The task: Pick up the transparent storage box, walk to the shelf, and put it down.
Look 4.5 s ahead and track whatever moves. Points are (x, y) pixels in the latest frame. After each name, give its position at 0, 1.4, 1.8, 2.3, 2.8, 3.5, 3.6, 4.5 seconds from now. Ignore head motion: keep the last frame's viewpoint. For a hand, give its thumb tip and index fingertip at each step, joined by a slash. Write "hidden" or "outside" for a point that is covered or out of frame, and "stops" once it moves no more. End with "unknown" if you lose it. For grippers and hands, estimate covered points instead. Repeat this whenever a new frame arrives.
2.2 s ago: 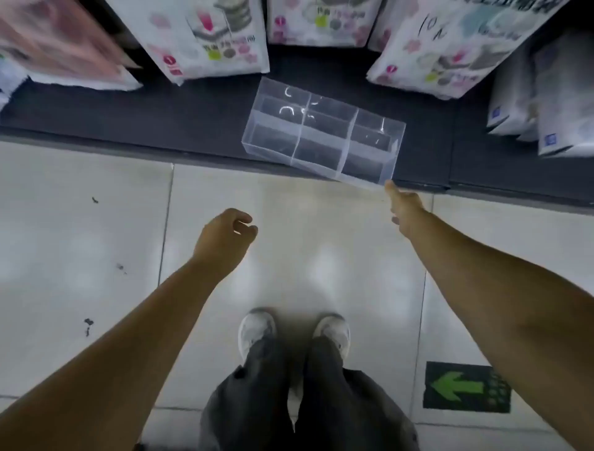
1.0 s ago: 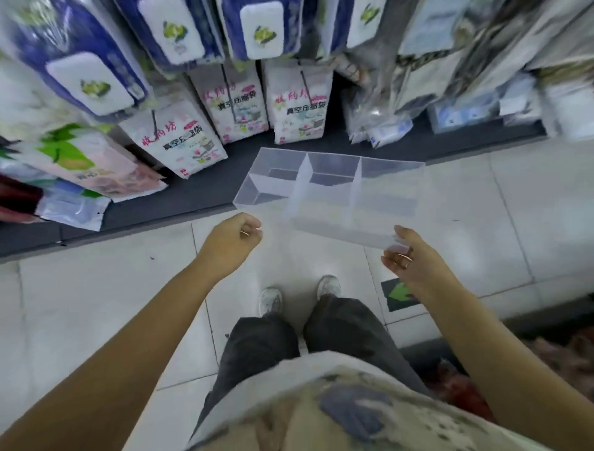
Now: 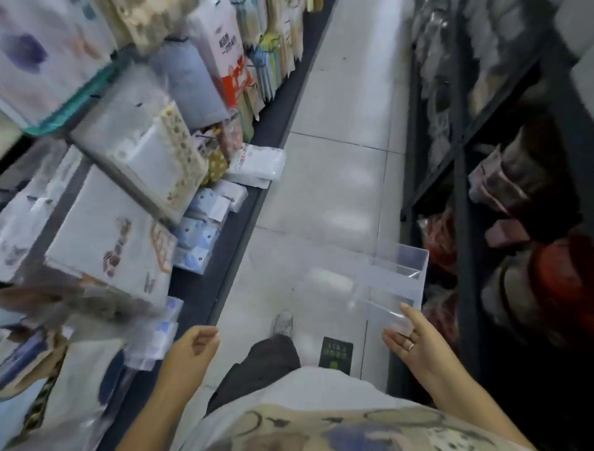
transparent divided storage box: (342, 277) outside outside outside outside outside outside outside
left hand: (217, 340)/(219, 334) outside outside outside outside outside outside outside
right hand: (398, 307)/(395, 310) outside outside outside outside outside outside outside

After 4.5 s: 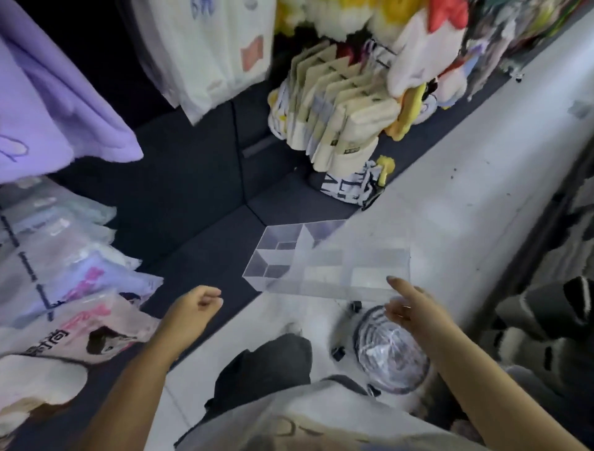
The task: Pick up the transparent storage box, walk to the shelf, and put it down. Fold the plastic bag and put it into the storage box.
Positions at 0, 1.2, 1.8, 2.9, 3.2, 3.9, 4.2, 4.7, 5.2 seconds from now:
transparent divided storage box: (329, 261) (255, 236) (263, 241) (244, 221) stops
thin translucent plastic bag: hidden hidden hidden (311, 271) (321, 265) (327, 274) (331, 275) (331, 277) (337, 281)
left hand: (221, 301)/(223, 293) (274, 276)/(261, 270) (277, 283)/(264, 271) (289, 272)/(275, 273) (319, 268)/(317, 268) (306, 277)/(309, 280) (295, 290)/(289, 290) (302, 285)/(304, 287) (315, 272)/(314, 272)
right hand: (386, 279)/(387, 289) (283, 219)/(283, 218) (284, 255)/(272, 242) (315, 269)/(311, 268) (310, 251)/(321, 254) (328, 260)/(331, 264) (334, 246)/(336, 252) (334, 244)/(337, 248) (332, 259)/(334, 261)

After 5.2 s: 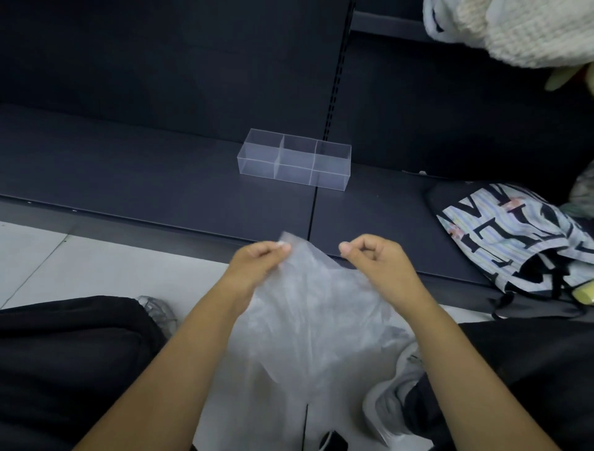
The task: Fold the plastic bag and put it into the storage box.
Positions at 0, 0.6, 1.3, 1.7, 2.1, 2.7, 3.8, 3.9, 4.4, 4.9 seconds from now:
thin translucent plastic bag: (316, 312) (279, 269) (305, 261) (320, 253) (309, 251) (302, 227) (316, 232) (316, 229) (316, 229) (310, 226)
left hand: (290, 246)/(292, 252) (227, 230)/(228, 234) (245, 200)/(256, 217) (277, 223)/(277, 229) (269, 212)/(267, 216) (250, 228)/(255, 238) (255, 237)/(257, 249) (263, 222)/(265, 223) (293, 219)/(281, 201) (273, 279)/(287, 252)
right hand: (339, 242)/(343, 258) (328, 276)/(355, 226) (373, 213)/(369, 216) (373, 220)/(367, 221) (369, 214)/(369, 217) (345, 236)/(345, 238) (400, 250)/(407, 246) (378, 235)/(384, 221) (345, 224)/(358, 212) (298, 264)/(307, 238)

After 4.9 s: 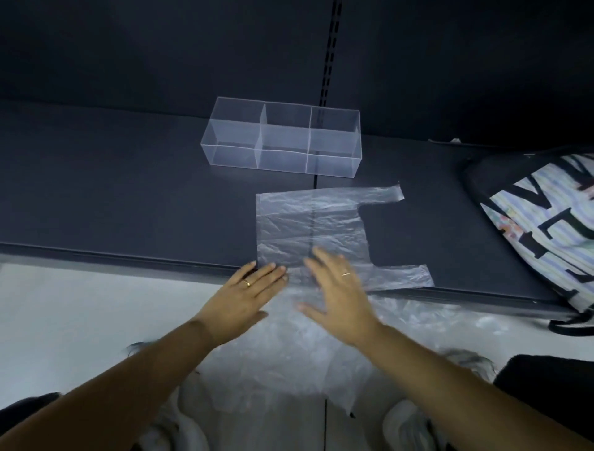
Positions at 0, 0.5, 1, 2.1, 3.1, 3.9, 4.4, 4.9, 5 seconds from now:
thin translucent plastic bag: (311, 238) (302, 234) (302, 224) (303, 226) (311, 235) (320, 231) (320, 233) (324, 235) (324, 241)
left hand: (266, 316)/(282, 278) (254, 254)/(252, 258) (251, 201)/(246, 214) (278, 243)/(260, 206) (294, 262)/(304, 262) (316, 256)/(303, 223) (316, 261)/(300, 226) (314, 262)/(301, 226) (322, 264)/(305, 225)
right hand: (298, 300)/(308, 259) (383, 260)/(382, 267) (390, 207)/(392, 218) (344, 220)/(355, 195) (329, 265)/(323, 238) (352, 225)/(353, 226) (368, 237)/(378, 210) (394, 235)/(398, 234) (394, 250)/(396, 244)

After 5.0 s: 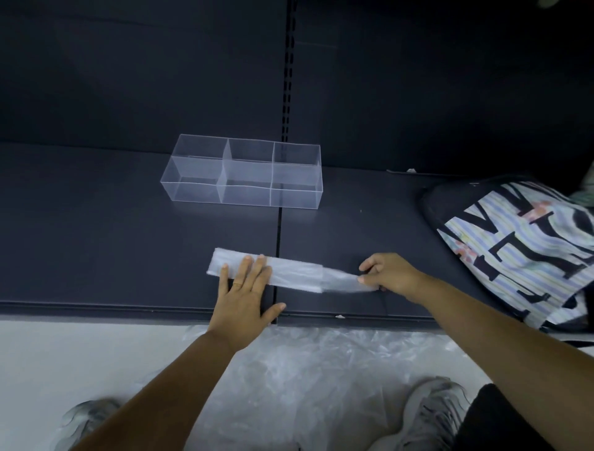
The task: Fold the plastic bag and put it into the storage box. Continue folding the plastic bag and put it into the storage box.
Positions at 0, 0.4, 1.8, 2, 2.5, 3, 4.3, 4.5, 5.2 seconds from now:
thin translucent plastic bag: (290, 274) (286, 284) (267, 275) (266, 271) (266, 274) (268, 274) (293, 190) (300, 192) (300, 192)
left hand: (286, 300)/(270, 259) (340, 278)/(347, 283) (280, 283)/(278, 303) (265, 267)/(270, 273) (251, 257)/(256, 248) (275, 289)/(257, 251) (242, 264)/(223, 239) stops
right hand: (358, 281)/(360, 274) (339, 261)/(342, 266) (300, 264)/(303, 251) (283, 289)/(278, 272) (279, 279)/(282, 278) (288, 279)/(299, 277) (313, 178)/(306, 174) (316, 177)/(315, 175) (318, 358)/(338, 341)

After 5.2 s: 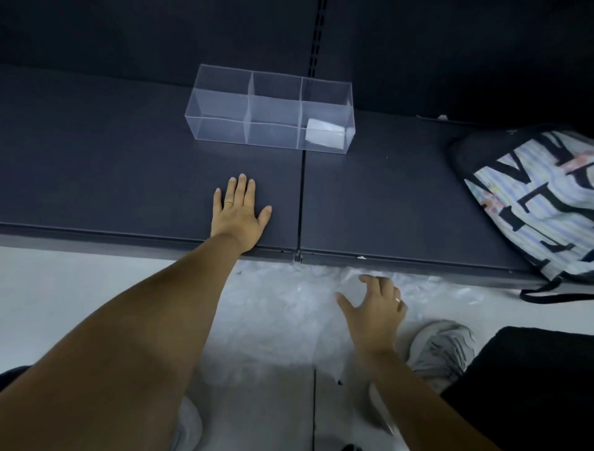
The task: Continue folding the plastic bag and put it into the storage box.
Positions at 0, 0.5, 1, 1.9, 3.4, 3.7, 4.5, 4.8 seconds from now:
thin translucent plastic bag: hidden (369, 262) (324, 288) (344, 295) (338, 335) (298, 336) (280, 309) (303, 312)
left hand: (266, 206)/(248, 180) (362, 294)/(357, 270) (292, 236)/(302, 259) (283, 248)/(271, 236) (285, 253)/(288, 265) (255, 243)/(262, 269) (214, 239)/(230, 263) (226, 241)/(229, 240)
right hand: (339, 294)/(358, 281) (391, 208)/(383, 219) (392, 253)/(395, 242) (395, 266)/(364, 281) (451, 238)/(422, 234) (368, 299)/(371, 295) (349, 292)/(329, 265) (360, 256)/(361, 277)

